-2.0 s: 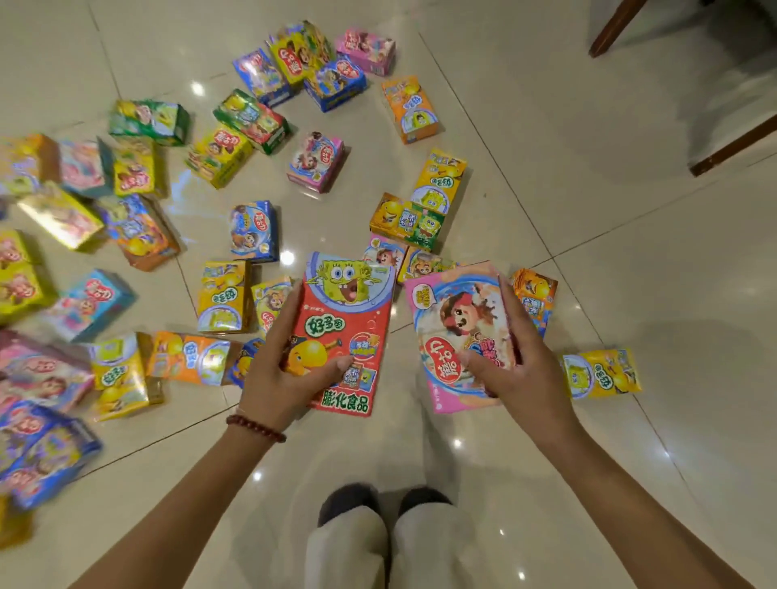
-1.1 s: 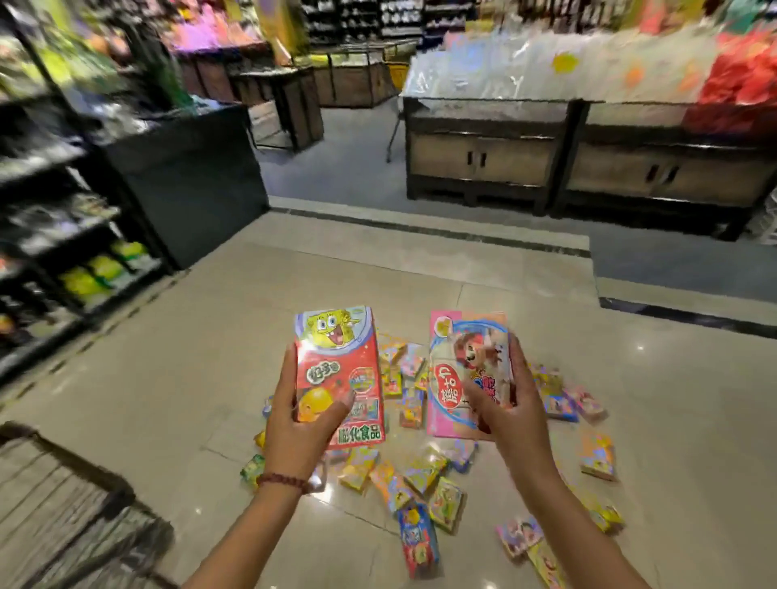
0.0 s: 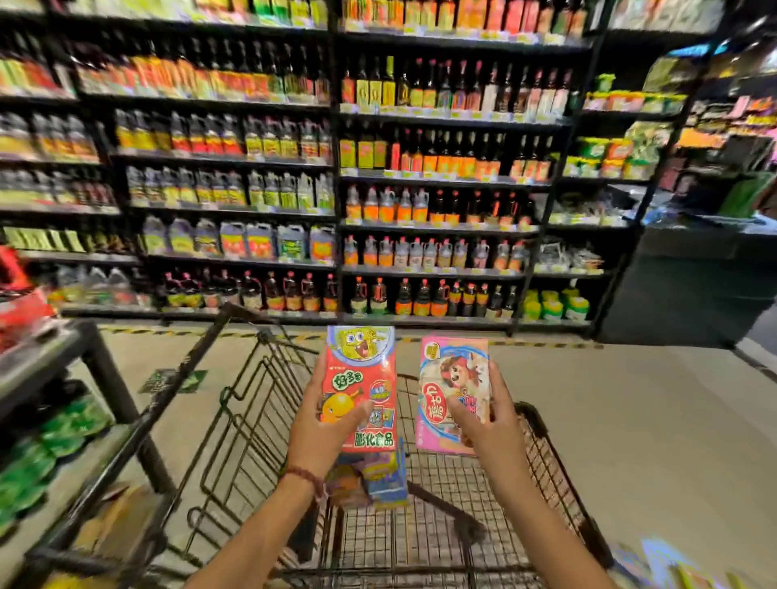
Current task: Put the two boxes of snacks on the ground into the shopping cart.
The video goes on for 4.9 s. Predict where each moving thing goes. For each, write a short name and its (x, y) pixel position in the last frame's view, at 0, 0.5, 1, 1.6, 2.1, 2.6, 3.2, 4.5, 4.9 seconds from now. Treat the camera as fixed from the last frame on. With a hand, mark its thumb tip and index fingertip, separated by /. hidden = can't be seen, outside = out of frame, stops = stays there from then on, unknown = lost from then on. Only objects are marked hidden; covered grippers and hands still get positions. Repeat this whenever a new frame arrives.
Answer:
red SpongeBob snack box: (361, 389) (354, 405) (358, 469) (348, 523) (354, 537) (353, 555) (356, 474) hidden hidden
light pink snack box with blue ring: (453, 395) (411, 400) (406, 463) (388, 518) (391, 541) (389, 542) (393, 502) hidden hidden
left hand: (368, 405)/(327, 354) (362, 417)/(325, 383) (368, 480)/(335, 453) (355, 533)/(330, 503) (363, 540)/(344, 526) (356, 562)/(334, 544) (433, 446)/(426, 436) unknown
right hand: (448, 401)/(485, 360) (411, 417)/(431, 382) (400, 481)/(421, 443) (383, 525)/(397, 495) (385, 545)/(406, 524) (391, 549)/(409, 519) (465, 433)/(476, 415) unknown

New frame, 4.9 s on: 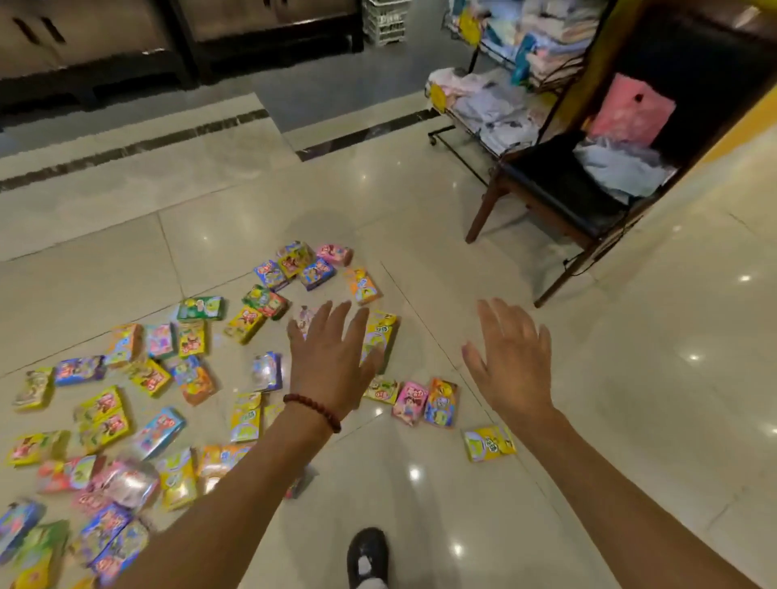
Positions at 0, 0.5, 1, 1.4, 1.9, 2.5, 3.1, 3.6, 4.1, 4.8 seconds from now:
orange and blue snack box: (442, 402) (442, 402) (442, 402) (443, 403) (455, 410) (453, 389) (421, 312) (301, 226) outside hidden
yellow SpongeBob snack box: (488, 443) (488, 443) (491, 443) (485, 433) (476, 426) (495, 404) (488, 339) (419, 217) (277, 211) hidden
left hand: (377, 347)/(359, 329) (429, 393)/(416, 377) (446, 405)/(428, 386) (447, 410)/(432, 381) (455, 420)/(451, 394) (449, 404)/(445, 373) (427, 339)/(400, 292) (329, 264)/(247, 203) (97, 450)/outside unknown
right hand: (467, 341)/(483, 309) (495, 397)/(507, 385) (474, 449)/(503, 460) (469, 425)/(496, 438) (469, 427)/(485, 421) (489, 407)/(512, 398) (486, 347)/(515, 322) (419, 227)/(450, 166) (283, 224)/(275, 84) unknown

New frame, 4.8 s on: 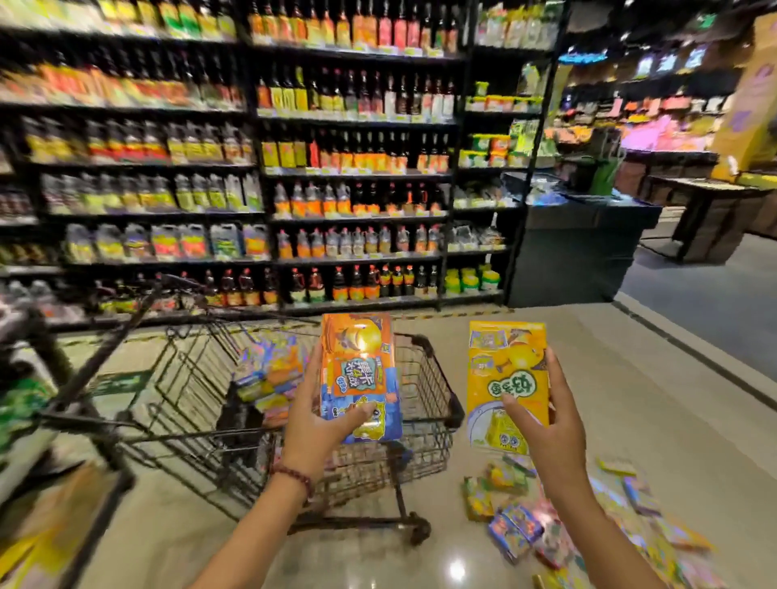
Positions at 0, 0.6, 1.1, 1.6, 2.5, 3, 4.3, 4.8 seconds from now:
orange and blue snack box: (359, 376) (214, 368) (265, 374) (277, 411) (284, 454) (285, 458) hidden hidden
yellow SpongeBob snack box: (507, 386) (307, 346) (314, 360) (311, 399) (315, 438) (316, 441) hidden hidden
left hand: (372, 408)/(329, 345) (226, 391)/(186, 350) (271, 388)/(250, 364) (282, 419)/(263, 401) (289, 459)/(275, 446) (287, 468)/(269, 453) (705, 469)/(739, 409) outside
right hand: (503, 397)/(547, 349) (306, 354)/(327, 313) (313, 367)/(329, 339) (308, 405)/(319, 381) (312, 449)/(323, 421) (316, 440)/(334, 424) outside outside

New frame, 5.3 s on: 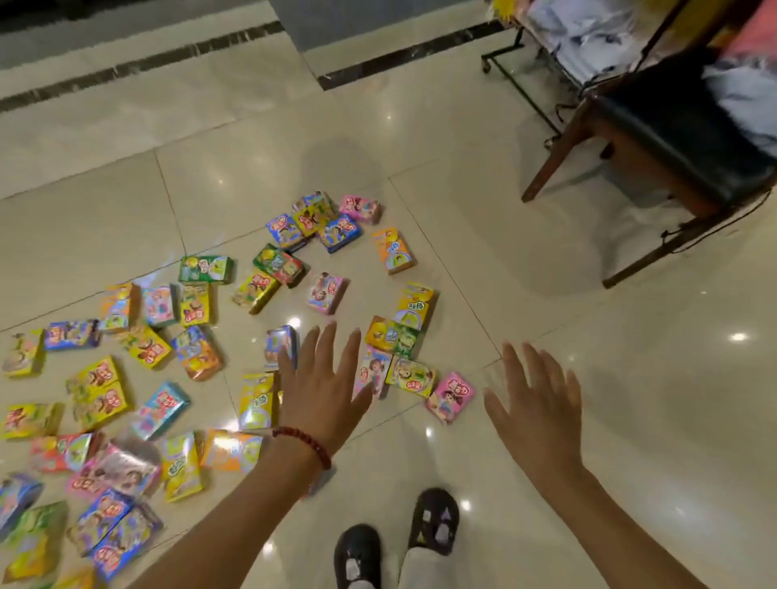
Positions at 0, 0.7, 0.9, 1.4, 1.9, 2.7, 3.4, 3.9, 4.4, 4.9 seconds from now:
yellow-green mushroom biscuit box: (412, 376) (416, 378) (415, 378) (410, 387) (407, 389) (415, 365) outside hidden hidden hidden
bright pink mushroom biscuit box: (450, 396) (450, 398) (450, 397) (445, 393) (442, 390) (473, 369) (353, 188) hidden hidden hidden
left hand: (367, 389)/(350, 338) (412, 385)/(418, 357) (409, 387)/(420, 358) (410, 399)/(420, 363) (408, 397)/(417, 366) (421, 377)/(405, 336) (82, 316)/outside unknown
right hand: (488, 391)/(512, 351) (437, 412)/(466, 414) (432, 404)/(464, 400) (433, 403)/(459, 390) (428, 403)/(452, 389) (462, 382)/(488, 359) (318, 254)/(395, 120) unknown

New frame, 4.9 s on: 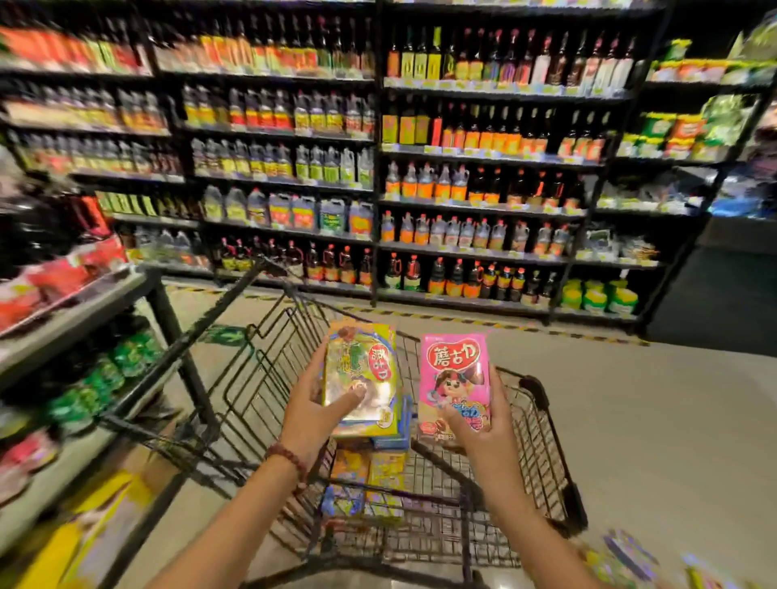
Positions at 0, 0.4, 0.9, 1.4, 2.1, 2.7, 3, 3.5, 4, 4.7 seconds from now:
yellow-green mushroom biscuit box: (362, 379) (363, 356) (364, 403) (348, 452) (351, 453) (391, 402) stops
bright pink mushroom biscuit box: (454, 385) (420, 367) (404, 415) (386, 451) (382, 455) (382, 461) stops
left hand: (363, 392)/(337, 339) (363, 377)/(342, 342) (364, 423)/(348, 396) (347, 473)/(335, 446) (350, 473)/(338, 449) (498, 430)/(505, 406) (742, 558)/(763, 521) outside outside outside
right hand: (445, 408)/(486, 362) (410, 387)/(438, 358) (398, 433)/(417, 412) (381, 470)/(396, 451) (387, 468)/(407, 446) (545, 434)/(567, 416) outside outside outside outside

